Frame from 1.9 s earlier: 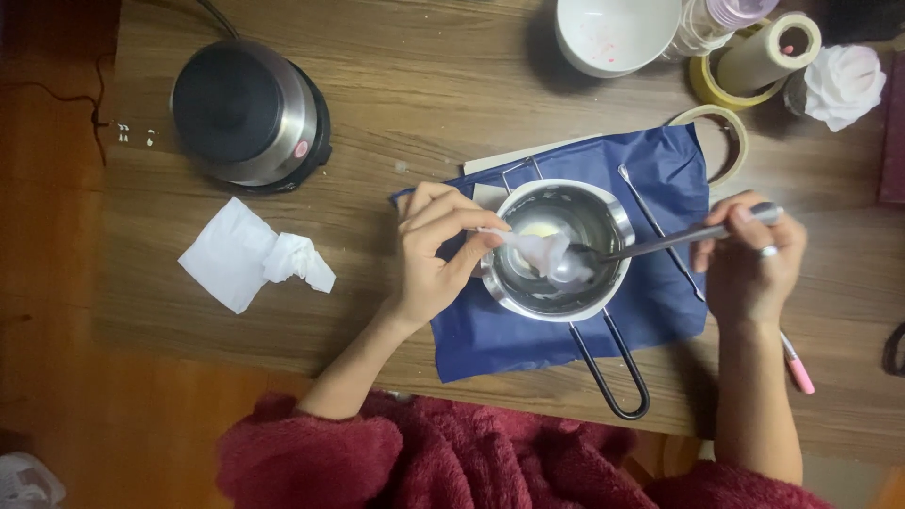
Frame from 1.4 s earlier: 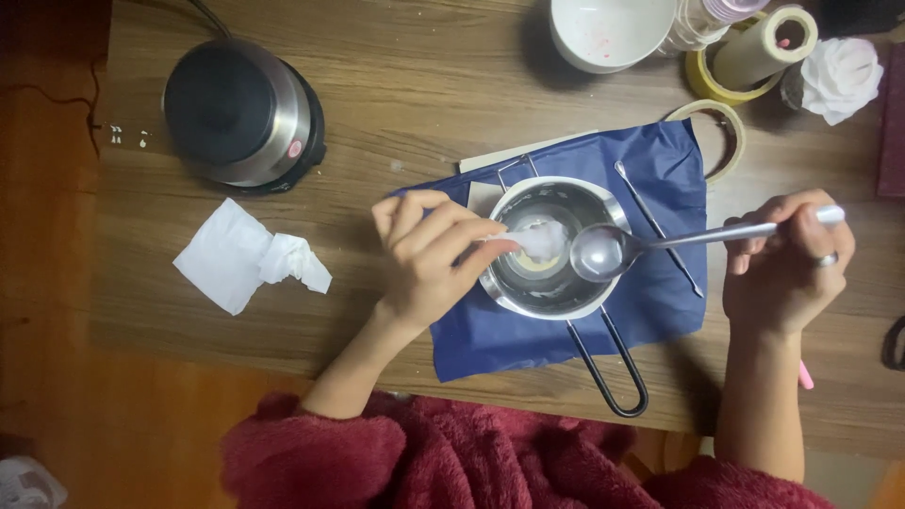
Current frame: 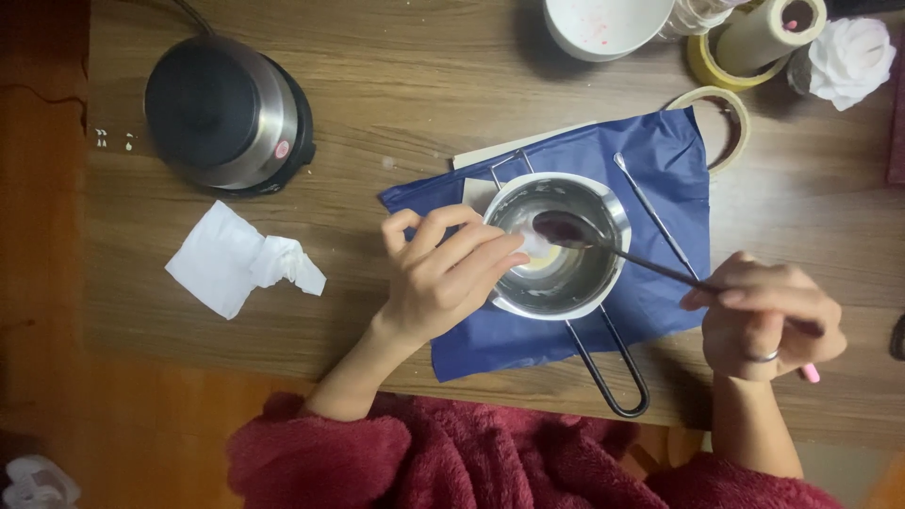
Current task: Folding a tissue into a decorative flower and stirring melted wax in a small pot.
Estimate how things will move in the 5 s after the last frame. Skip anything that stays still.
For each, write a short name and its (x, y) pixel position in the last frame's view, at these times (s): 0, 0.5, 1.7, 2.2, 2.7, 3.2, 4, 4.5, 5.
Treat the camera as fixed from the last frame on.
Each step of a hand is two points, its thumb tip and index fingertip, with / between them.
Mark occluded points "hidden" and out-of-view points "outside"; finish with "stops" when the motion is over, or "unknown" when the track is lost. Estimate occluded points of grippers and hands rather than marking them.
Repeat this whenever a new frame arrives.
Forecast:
long metal spoon: (658, 269) (671, 246) (630, 265) (689, 228) (693, 213) (687, 220) (664, 208) (649, 201) (614, 217)
white tissue flower on a stem: (532, 243) (532, 234) (540, 241) (571, 240) (546, 216) (521, 218) (535, 223) (533, 226) (528, 217)
left hand: (526, 239)/(521, 237) (514, 237)/(509, 248) (536, 223)/(532, 214) (568, 220)/(556, 220) (534, 199)/(531, 200) (514, 207)/(501, 197) (514, 212)/(509, 208) (502, 213)/(501, 207) (497, 208)/(496, 202)
right hand: (761, 296)/(721, 305) (736, 261)/(700, 252) (712, 238)/(687, 247) (796, 222)/(761, 226) (807, 193)/(761, 195) (786, 203)/(725, 207) (722, 340)/(682, 319) (684, 173)/(655, 186) (658, 154)/(635, 177)

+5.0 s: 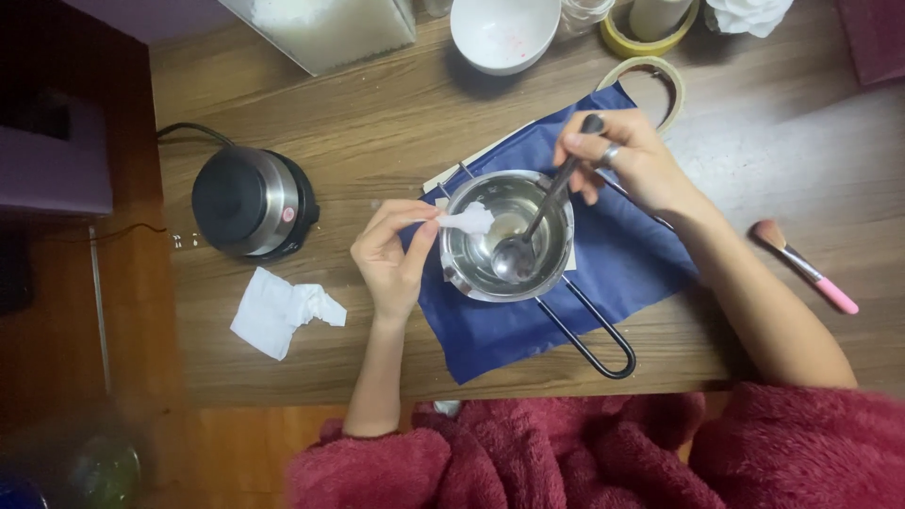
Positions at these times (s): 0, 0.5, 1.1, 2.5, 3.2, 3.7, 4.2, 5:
long metal spoon: (549, 201) (579, 172) (574, 199) (576, 192) (571, 181) (563, 189) (574, 170) (547, 185)
white tissue flower on a stem: (467, 219) (467, 227) (473, 233) (472, 230) (457, 227) (473, 238) (474, 240) (450, 227)
left hand: (437, 218)/(436, 214) (448, 219)/(449, 221) (442, 218)/(446, 223) (438, 220)/(440, 220) (440, 218)/(441, 220) (437, 219)/(441, 219) (436, 219)/(438, 217) (403, 210)/(407, 217)
right hand: (565, 137)/(556, 162) (636, 114)/(616, 134) (636, 183)/(606, 187) (603, 124)/(597, 145) (630, 131)/(607, 150) (626, 163)/(602, 173) (636, 147)/(608, 158) (568, 146)/(561, 176)

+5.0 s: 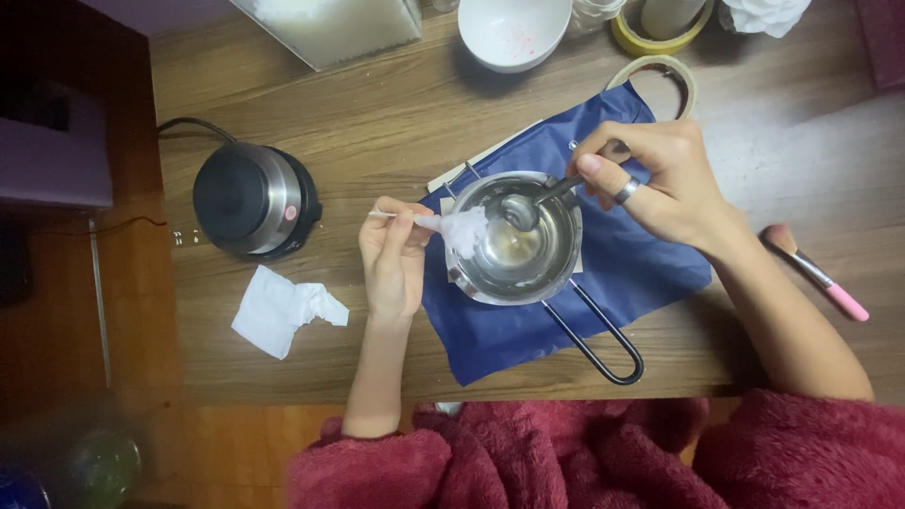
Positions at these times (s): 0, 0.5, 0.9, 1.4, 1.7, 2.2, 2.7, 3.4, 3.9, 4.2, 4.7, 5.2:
long metal spoon: (557, 188) (547, 190) (548, 205) (621, 174) (596, 177) (578, 180) (580, 185) (581, 187) (579, 202) (587, 212) (554, 183) (550, 207)
white tissue flower on a stem: (455, 228) (455, 232) (453, 233) (473, 229) (465, 226) (452, 223) (452, 223) (451, 224) (453, 226) (458, 230) (489, 243) (486, 236)
left hand: (408, 210)/(411, 217) (408, 211)/(410, 218) (408, 211)/(407, 217) (427, 210)/(427, 212) (437, 209)/(436, 214) (436, 212)/(436, 217) (437, 213)/(434, 217) (436, 214)/(433, 216) (434, 213)/(431, 216) (439, 220)/(435, 220) (473, 243)/(468, 250) (471, 242)/(467, 246)
right hand: (580, 148)/(571, 179) (568, 155)/(556, 182) (568, 144)/(557, 171) (680, 99)/(666, 120) (665, 114)/(644, 136) (652, 121)/(629, 145) (655, 137)/(633, 152) (657, 141)/(633, 160) (659, 177)/(628, 188) (680, 194)/(638, 203) (577, 154)/(563, 169) (564, 153)/(557, 179)

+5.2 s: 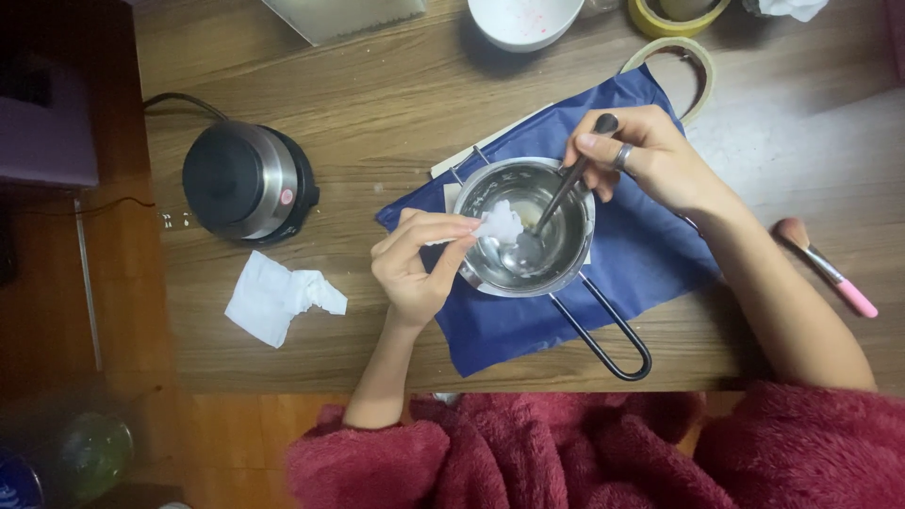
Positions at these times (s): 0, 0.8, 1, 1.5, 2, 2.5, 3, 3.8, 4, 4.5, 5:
long metal spoon: (560, 194) (604, 156) (611, 155) (609, 164) (606, 188) (608, 194) (573, 170) (598, 179) (619, 163) (608, 176) (606, 208)
left hand: (479, 229)/(475, 234) (470, 219)/(470, 227) (468, 220)/(469, 226) (463, 217)/(466, 223) (466, 219)/(466, 221) (459, 218)/(460, 220) (460, 223)/(466, 224) (459, 224)/(472, 229) (455, 226)/(469, 234) (461, 231)/(473, 240) (460, 234)/(473, 249)
right hand: (578, 136)/(568, 165) (675, 95)/(648, 117) (684, 98)/(654, 119) (676, 118)/(648, 136) (670, 163)/(637, 176) (659, 213)/(623, 213) (601, 140)/(589, 159) (633, 113)/(623, 135) (681, 92)/(663, 118) (666, 138)/(639, 154) (668, 223)/(631, 214)

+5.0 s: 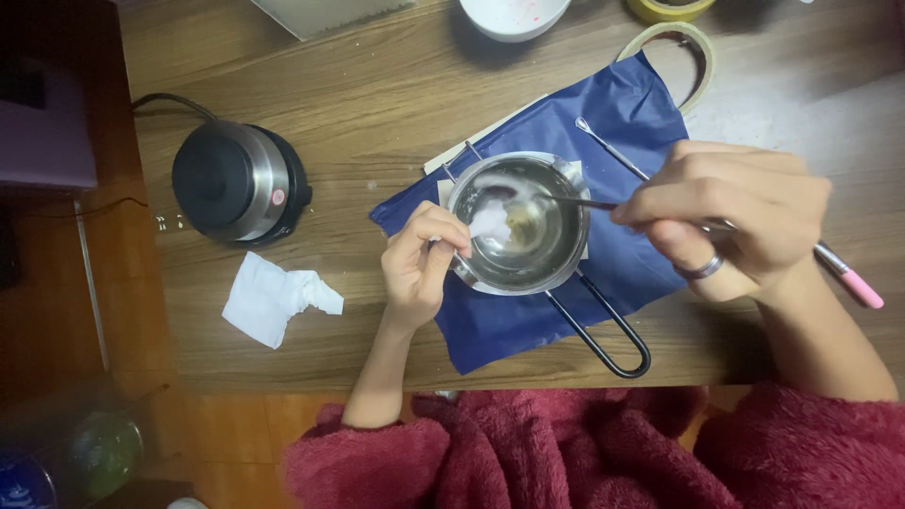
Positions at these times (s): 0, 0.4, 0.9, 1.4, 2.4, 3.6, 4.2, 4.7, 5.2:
long metal spoon: (597, 205) (575, 180) (554, 188) (595, 177) (616, 160) (607, 189) (574, 193) (559, 188) (562, 183)
white tissue flower on a stem: (486, 223) (481, 222) (484, 215) (481, 219) (471, 220) (475, 226) (465, 229) (455, 229) (466, 234)
left hand: (450, 232)/(464, 247) (440, 240)/(461, 249) (421, 224)/(444, 232) (414, 217)/(435, 225) (414, 213)/(438, 219) (391, 206)/(411, 214) (384, 205)/(391, 208) (379, 202)/(382, 204) (390, 207)/(394, 205)
right hand: (661, 220)/(623, 210) (601, 174)/(589, 185) (567, 139)/(567, 165) (627, 107)/(621, 129) (698, 107)/(661, 124) (622, 143)/(619, 169) (585, 154)/(579, 153) (580, 173)/(582, 159) (516, 231)/(535, 209)

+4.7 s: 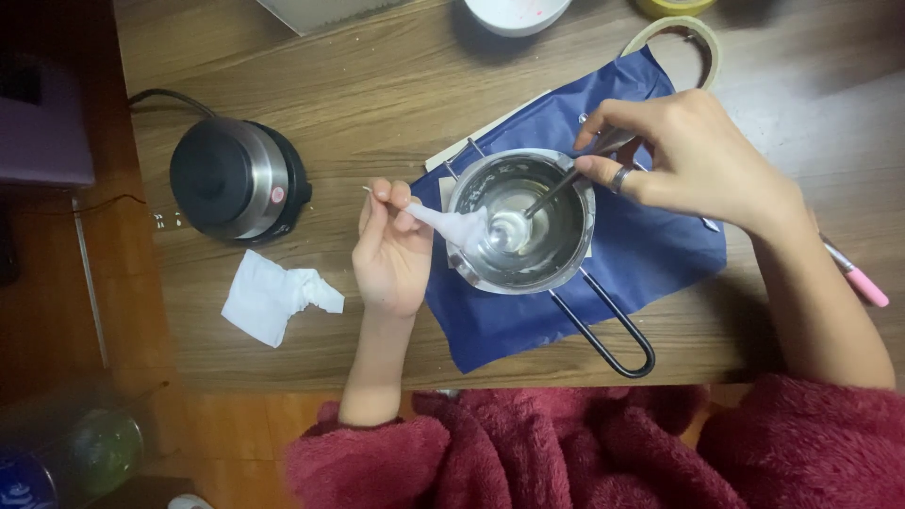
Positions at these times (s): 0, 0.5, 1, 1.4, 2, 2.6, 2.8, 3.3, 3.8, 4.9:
white tissue flower on a stem: (457, 226) (468, 231) (484, 238) (488, 239) (489, 240) (490, 241) (489, 241) (470, 247) (484, 259) (524, 259)
left hand: (379, 198)/(382, 201) (391, 203)/(395, 201) (404, 207)/(413, 211) (408, 208)/(416, 214) (410, 210)/(419, 216) (411, 208)/(421, 215) (414, 210)/(422, 216) (401, 218)/(395, 219) (413, 223)/(409, 228) (490, 269)/(483, 247)
right hand: (584, 169)/(585, 154) (520, 228)/(539, 206) (532, 252)/(523, 243) (530, 255)/(524, 247) (528, 256)/(519, 248) (524, 257)/(523, 243) (525, 255)/(520, 241) (511, 259)/(504, 207) (509, 279)/(496, 245) (541, 263)/(533, 248)

